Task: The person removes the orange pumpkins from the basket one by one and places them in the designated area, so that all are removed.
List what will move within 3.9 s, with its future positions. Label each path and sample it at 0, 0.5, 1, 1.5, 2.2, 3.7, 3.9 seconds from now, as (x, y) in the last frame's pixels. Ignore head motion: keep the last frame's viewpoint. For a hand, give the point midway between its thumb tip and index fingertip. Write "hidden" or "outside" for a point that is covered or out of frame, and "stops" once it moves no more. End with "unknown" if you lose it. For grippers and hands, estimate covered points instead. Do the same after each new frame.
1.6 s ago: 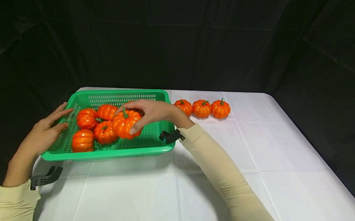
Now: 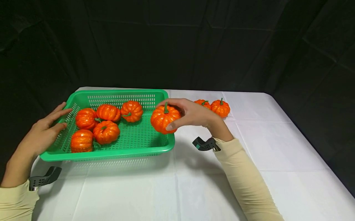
small orange pumpkin: (166, 119) (177, 119) (187, 119) (188, 124) (186, 127) (183, 125) (183, 125)
right hand: (170, 119) (181, 119) (190, 118) (191, 123) (191, 125) (158, 98) unknown

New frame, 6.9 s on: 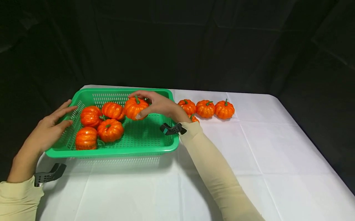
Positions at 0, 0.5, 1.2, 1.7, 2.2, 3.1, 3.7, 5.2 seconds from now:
small orange pumpkin: (136, 109) (139, 107) (159, 108) (173, 109) (188, 110) (206, 115) (210, 120) (209, 125)
right hand: (142, 107) (144, 106) (164, 106) (178, 107) (192, 109) (208, 114) (213, 118) (211, 123)

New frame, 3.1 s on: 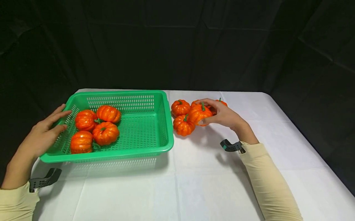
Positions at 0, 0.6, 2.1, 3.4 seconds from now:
small orange pumpkin: (200, 115) (205, 119) (204, 124) (205, 126)
right hand: (202, 113) (207, 117) (206, 122) unknown

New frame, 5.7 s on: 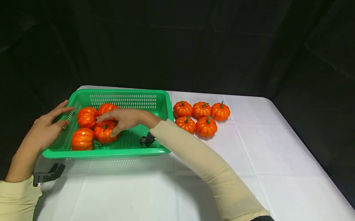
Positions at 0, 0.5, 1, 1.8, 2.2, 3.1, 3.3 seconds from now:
small orange pumpkin: (106, 132) (109, 137) (109, 139) (103, 123) (101, 118) (131, 111) hidden
right hand: (114, 127) (115, 133) (116, 137) (110, 121) (109, 116) (137, 108) unknown

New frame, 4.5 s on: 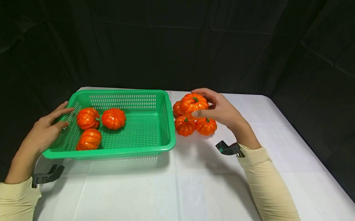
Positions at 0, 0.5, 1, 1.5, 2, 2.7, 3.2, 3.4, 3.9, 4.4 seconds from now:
small orange pumpkin: (194, 106) (207, 108) (220, 113) (226, 117) (228, 124) stops
right hand: (198, 104) (212, 104) (224, 109) (230, 113) (231, 120) (229, 122) (230, 118) (224, 111) (181, 99) unknown

